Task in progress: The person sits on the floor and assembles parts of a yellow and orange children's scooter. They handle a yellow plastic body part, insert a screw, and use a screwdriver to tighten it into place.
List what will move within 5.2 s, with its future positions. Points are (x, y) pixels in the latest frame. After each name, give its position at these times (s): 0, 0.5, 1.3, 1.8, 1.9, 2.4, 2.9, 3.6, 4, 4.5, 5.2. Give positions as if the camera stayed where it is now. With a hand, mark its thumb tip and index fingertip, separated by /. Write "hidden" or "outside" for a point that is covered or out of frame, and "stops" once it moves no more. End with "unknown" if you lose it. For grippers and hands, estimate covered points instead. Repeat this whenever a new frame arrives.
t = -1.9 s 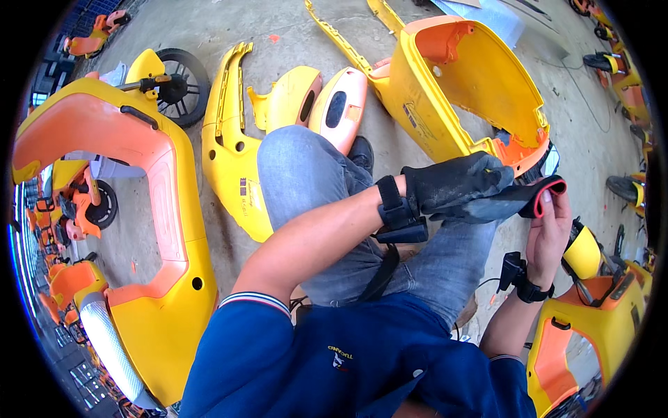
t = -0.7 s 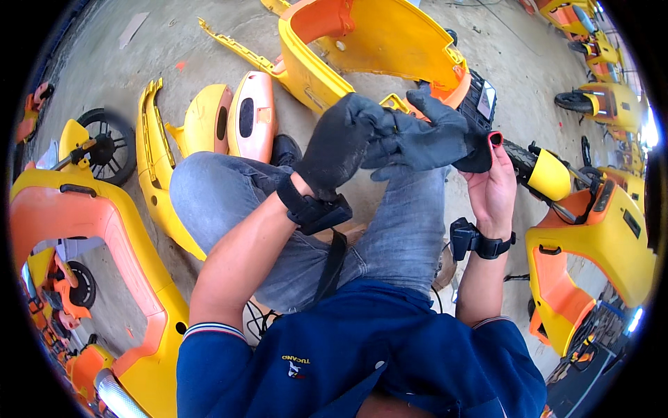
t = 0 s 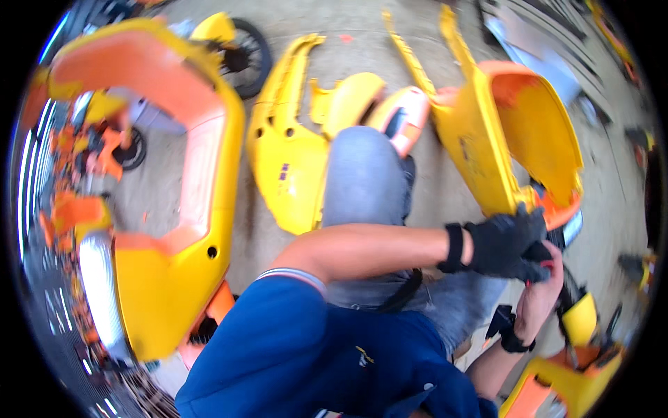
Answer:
yellow and orange plastic scooter body shell: (506, 141) (506, 141) (506, 141) (506, 141) (506, 141) (506, 141) (506, 141) (506, 141) (506, 141) (506, 141) (498, 169)
black work glove with red cuff trim: (532, 256) (519, 234) (500, 241) (500, 240) (502, 242) (518, 242) (518, 242) (516, 245) (513, 250) (500, 246) (539, 264)
left hand: (534, 274)/(540, 234) (521, 231)/(516, 217) (505, 242)/(501, 232) (497, 253)/(498, 245) (496, 256)/(497, 245) (499, 279)/(503, 269) (500, 285)/(509, 271) (510, 285)/(514, 276) (510, 284)/(522, 273) (506, 287)/(511, 275) (483, 228)/(502, 210)
right hand: (531, 262)/(539, 242) (539, 239)/(544, 229) (497, 259)/(499, 254) (490, 259)/(488, 261) (499, 256)/(495, 262) (521, 254)/(523, 265) (521, 257)/(520, 261) (522, 263)/(522, 247) (533, 259)/(528, 247) (520, 262)/(517, 246) (548, 261)/(547, 244)

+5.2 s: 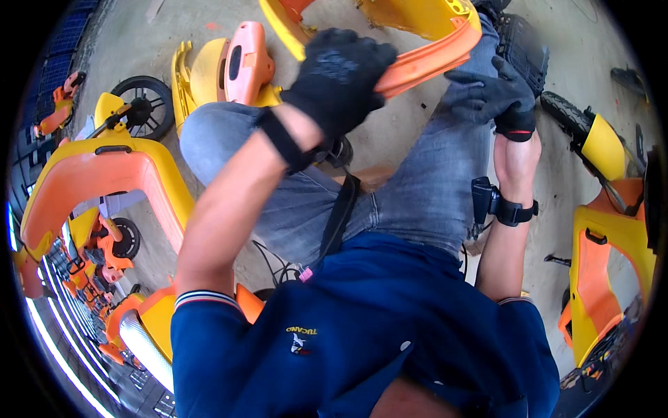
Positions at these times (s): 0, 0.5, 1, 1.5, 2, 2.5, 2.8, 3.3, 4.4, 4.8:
yellow and orange plastic scooter body shell: (376, 26) (359, 47) (353, 32) stops
black work glove with red cuff trim: (496, 96) (487, 76) (492, 79) (501, 72) (469, 97) (504, 84) (519, 89) (522, 72) (493, 76) (487, 60)
left hand: (382, 93)/(387, 61) (352, 129)/(359, 99) (434, 136)/(433, 93) (500, 134)/(503, 110) (454, 129)/(462, 103) (493, 181)/(503, 172) (485, 179)/(513, 162) (468, 157)/(474, 142) (483, 168)/(483, 159) (485, 125)/(485, 108)
right hand: (503, 87)/(493, 68) (493, 72)/(487, 57) (488, 79)/(481, 53) (524, 89)/(501, 55) (482, 125)/(471, 107) (536, 84)/(511, 50) (531, 51)/(506, 18) (550, 82)/(529, 10) (482, 30)/(451, 6) (479, 39)/(474, 21)

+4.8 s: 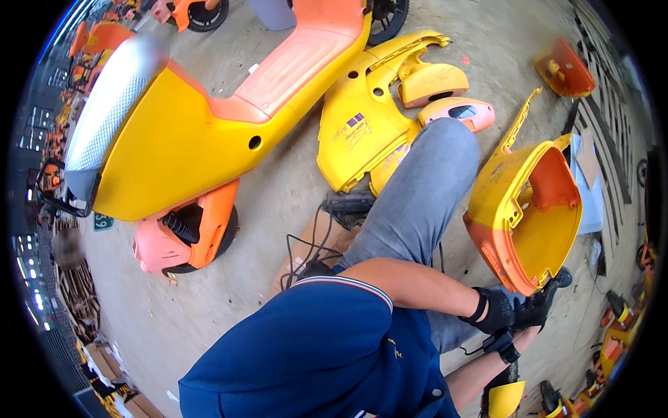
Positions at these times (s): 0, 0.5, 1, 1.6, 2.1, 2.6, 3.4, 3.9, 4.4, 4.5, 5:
yellow and orange plastic scooter body shell: (525, 214) (524, 205) (527, 185) (546, 129) (475, 61) (420, 69) (416, 79) (422, 83) (422, 89) (424, 86) (419, 90)
left hand: (509, 326)/(515, 320) (517, 303)/(530, 295) (518, 287)/(517, 282) (536, 242)/(537, 237) (494, 208)/(496, 203) (436, 176)/(436, 172) (430, 165)/(430, 159) (455, 177)/(452, 166) (462, 172)/(459, 157) (471, 170)/(471, 151) (495, 153)/(498, 144)
right hand: (542, 293)/(548, 284) (554, 247)/(542, 243) (541, 241)/(540, 234) (567, 194)/(559, 185) (503, 115)/(491, 117) (455, 115)/(483, 107) (466, 106)/(462, 113) (476, 98)/(466, 109) (476, 94)/(469, 101) (482, 93)/(473, 101) (520, 107)/(499, 109)

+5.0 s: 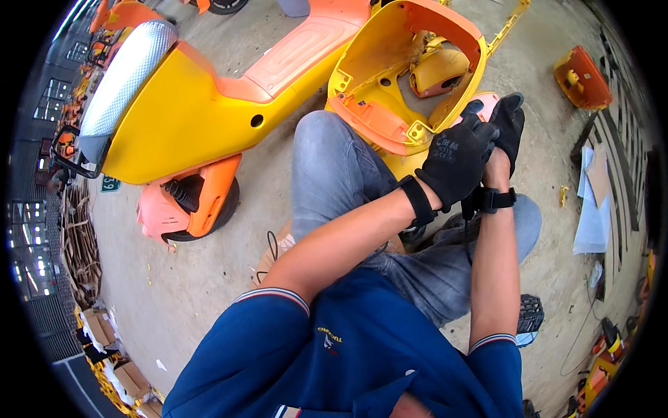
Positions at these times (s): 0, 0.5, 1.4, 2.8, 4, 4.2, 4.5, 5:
yellow and orange plastic scooter body shell: (407, 75) (407, 75) (416, 104) (437, 95) (443, 90) stops
left hand: (485, 143)/(489, 134) (495, 128)/(493, 128) (399, 160)/(397, 149) (403, 140)/(403, 130) (410, 147)/(407, 139) stops
right hand: (516, 99)/(495, 101) (501, 97)/(490, 94) (578, 261)/(572, 243) (450, 285)/(442, 290) (460, 266)/(457, 266) (458, 261)/(461, 254) (457, 264)/(464, 256) (455, 257)/(461, 251)

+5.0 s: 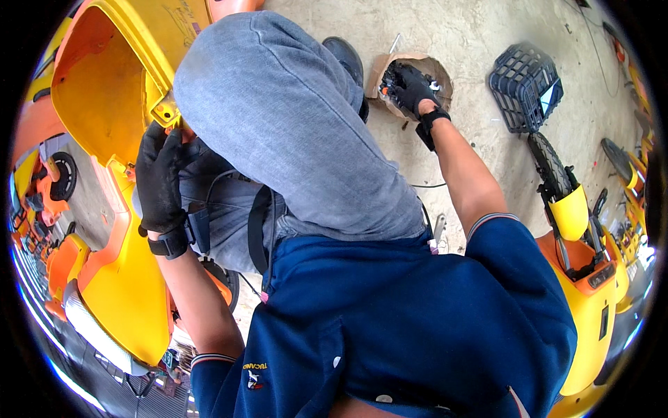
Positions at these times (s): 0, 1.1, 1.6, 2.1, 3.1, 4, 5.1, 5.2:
yellow and orange plastic scooter body shell: (118, 77) (117, 82) (118, 80) (116, 84) (122, 113) (86, 158) (128, 116) (128, 117)
left hand: (174, 132)/(175, 121) (175, 133)/(175, 121) (175, 134)/(176, 121) (174, 134)/(175, 121) (185, 137)/(178, 117) (215, 159)/(186, 124) (166, 139)/(167, 133) (168, 137)/(167, 131)
right hand: (394, 86)/(394, 73) (396, 90)/(395, 82) (419, 80)/(419, 79) (418, 75)/(419, 72) (424, 67)/(419, 67) (217, 121)/(231, 116) (186, 91)/(171, 85) (187, 92)/(170, 87)

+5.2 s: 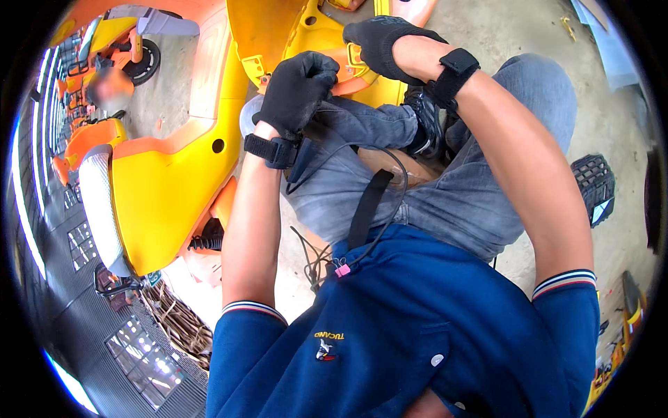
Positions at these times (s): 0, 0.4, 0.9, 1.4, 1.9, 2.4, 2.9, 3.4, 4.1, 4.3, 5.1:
yellow and orange plastic scooter body shell: (308, 31) (307, 30) (307, 32) (307, 33) (308, 30) (308, 31) (307, 29) (319, 4) outside outside outside
left hand: (331, 74)/(330, 70) (339, 72)/(340, 69) (341, 75)/(342, 72) (344, 73)/(342, 72) (344, 76)/(344, 73) (347, 74)/(344, 66) (346, 75)/(345, 70) (338, 74)/(330, 79) (316, 70)/(319, 69) (318, 64)/(320, 61) (323, 70)/(319, 62)
right hand: (367, 52)/(352, 38) (366, 53)/(352, 40) (366, 51)/(354, 35) (365, 52)/(354, 35) (366, 53)/(354, 35) (367, 52)/(355, 38) (358, 52)/(353, 40) (571, 100)/(562, 92) (433, 290)/(434, 294) (420, 282)/(416, 284) (436, 233)/(443, 228)

